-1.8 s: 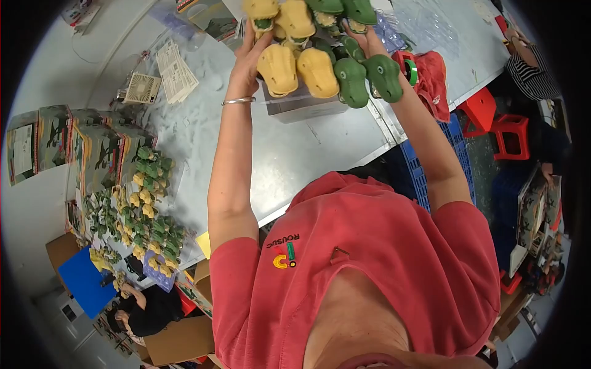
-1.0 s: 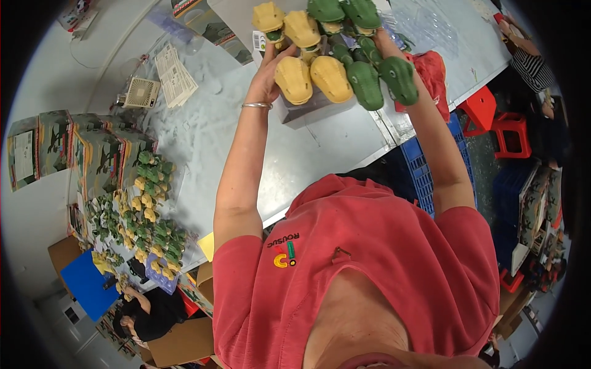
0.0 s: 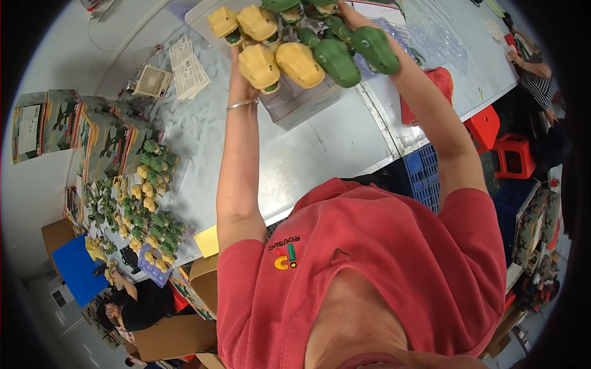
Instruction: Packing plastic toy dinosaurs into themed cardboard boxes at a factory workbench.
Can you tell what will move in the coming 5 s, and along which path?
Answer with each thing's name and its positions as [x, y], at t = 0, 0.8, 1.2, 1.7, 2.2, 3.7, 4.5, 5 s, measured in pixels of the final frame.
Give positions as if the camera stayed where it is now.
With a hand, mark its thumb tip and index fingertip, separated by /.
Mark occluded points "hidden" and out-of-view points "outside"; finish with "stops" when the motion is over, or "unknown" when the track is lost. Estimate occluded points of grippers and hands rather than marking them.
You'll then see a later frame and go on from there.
tray of yellow and green toy dinosaurs: [300, 39] [267, 50] [253, 54] [231, 65] [264, 51] [282, 87] [277, 103] [278, 102]
left hand: [245, 39]/[251, 29] [206, 58]/[221, 51] [199, 68]/[209, 58] [185, 82]/[192, 73] [218, 62]/[203, 52] [235, 93]/[235, 84] [235, 110]/[245, 103] [248, 107]/[242, 102]
right hand: outside/[295, 1] [295, 4]/[274, 18] [270, 12]/[252, 23] [252, 23]/[238, 40] [292, 13]/[273, 26] [294, 49]/[283, 56] [281, 63]/[269, 69] [285, 86]/[287, 80]

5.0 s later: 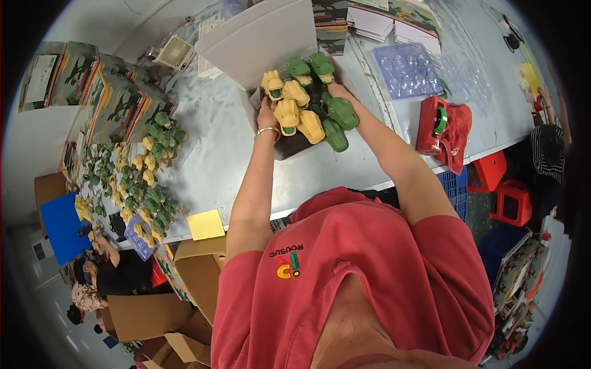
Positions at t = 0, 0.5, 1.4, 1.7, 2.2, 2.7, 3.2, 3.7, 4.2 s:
tray of yellow and green toy dinosaurs: [307, 101] [318, 102] [314, 92] [315, 87] [313, 88] [316, 92] [316, 92] hidden hidden
dinosaur-print cardboard box: [286, 92] [286, 92] [286, 92] [286, 92] [286, 92] [322, 75] [314, 119] [308, 128] [315, 151]
left hand: [278, 98]/[272, 92] [287, 97]/[282, 92] [341, 120]/[325, 92] [336, 110]/[324, 84] [325, 84]/[317, 67] [271, 100]/[262, 82] [276, 114]/[267, 103] [261, 102]/[269, 92] [284, 162]/[273, 140]
right hand: [319, 88]/[321, 82] [340, 90]/[332, 90] [339, 95]/[341, 73] [341, 100]/[347, 76] [326, 85]/[327, 67] [346, 70]/[346, 59] [341, 108]/[351, 84] [352, 100]/[324, 92] [367, 150]/[364, 124]

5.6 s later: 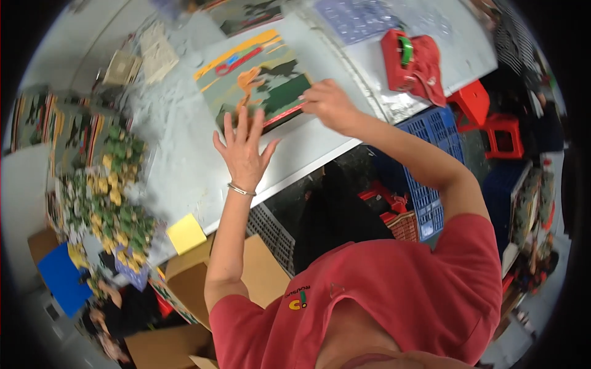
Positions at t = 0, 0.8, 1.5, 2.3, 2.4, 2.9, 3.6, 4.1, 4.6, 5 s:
dinosaur-print cardboard box: [257, 85] [250, 94] [251, 95] [252, 80] [251, 81] [250, 77] [222, 6] hidden outside outside
strip of clear tape: hidden hidden [396, 84] [269, 108] [272, 109] hidden hidden hidden hidden hidden
left hand: [270, 141]/[260, 117] [261, 132]/[261, 116] [259, 132]/[259, 115] [265, 116]/[264, 96] [262, 120]/[269, 100] [276, 111]/[265, 93] [191, 82]/[157, 78] unknown
right hand: [312, 112]/[306, 111] [395, 66]/[395, 73] [396, 86]/[394, 91] [273, 112]/[295, 83] [273, 114]/[296, 85] [299, 124]/[318, 93] [317, 24]/outside unknown

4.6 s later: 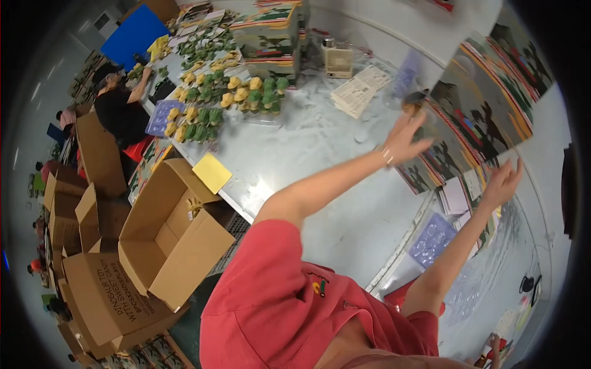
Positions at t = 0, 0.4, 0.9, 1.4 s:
left hand: [430, 146]/[424, 113] [256, 142]/[257, 140] [268, 140]/[265, 126] [273, 142]/[271, 129]
right hand: [509, 160]/[515, 155] [313, 161]/[314, 159] [284, 32]/[292, 16] [356, 204]/[361, 197]

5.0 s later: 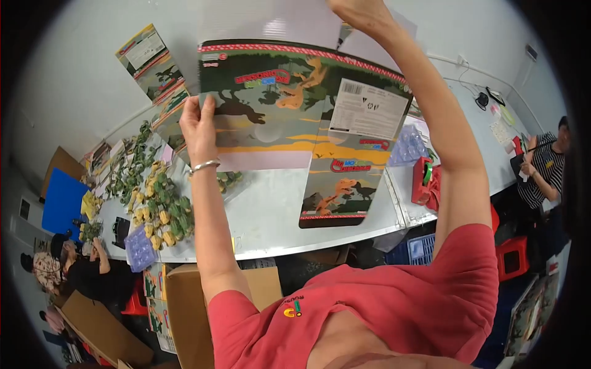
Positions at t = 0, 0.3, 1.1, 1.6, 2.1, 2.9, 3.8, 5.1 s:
dinosaur-print cardboard box: [303, 111] [304, 93] [346, 166] [338, 172] [321, 156] [330, 163] [325, 168] [316, 185]
left hand: [211, 96]/[212, 99] [266, 107]/[262, 112] [246, 137]/[246, 139] [259, 137]/[257, 137] [293, 106]/[290, 98] [256, 142]/[271, 134] [311, 189]/[302, 168] [292, 206]/[277, 205]
right hand: outside [251, 26]/[267, 12] [434, 59]/[432, 52] [374, 85]/[383, 80] [333, 100]/[345, 98] [308, 150]/[318, 153] [353, 156]/[357, 142] [311, 183]/[299, 157]

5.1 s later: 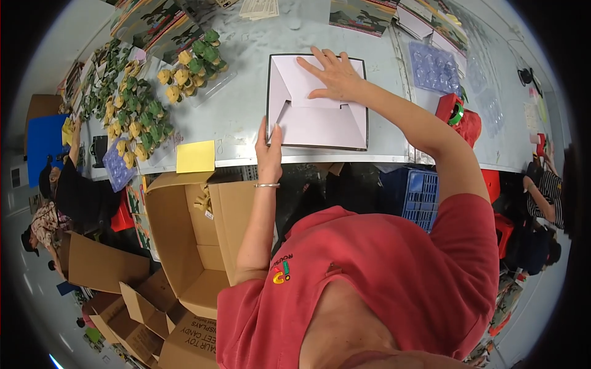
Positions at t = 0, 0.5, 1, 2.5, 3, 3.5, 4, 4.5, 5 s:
dinosaur-print cardboard box: [318, 101] [323, 107] [335, 105] [325, 60] [310, 36] stops
tray of yellow and green toy dinosaurs: [192, 68] [192, 68] [192, 68] [192, 68] [192, 68] [204, 73] [206, 75] [220, 123] [298, 54]
left hand: [281, 127]/[263, 119] [264, 123]/[269, 115] [264, 114]/[269, 114] [281, 120]/[266, 113] [183, 119]/[190, 117] [167, 94]/[179, 90] [173, 81]/[188, 78] [182, 137]/[199, 133] [216, 55]/[230, 51]
right hand: [311, 96]/[299, 60] [299, 95]/[288, 61] [376, 61]/[386, 56] [332, 97]/[323, 89] [238, 49]/[244, 45] [225, 26]/[225, 41] [226, 35]/[220, 53] [250, 71]/[243, 92] outside

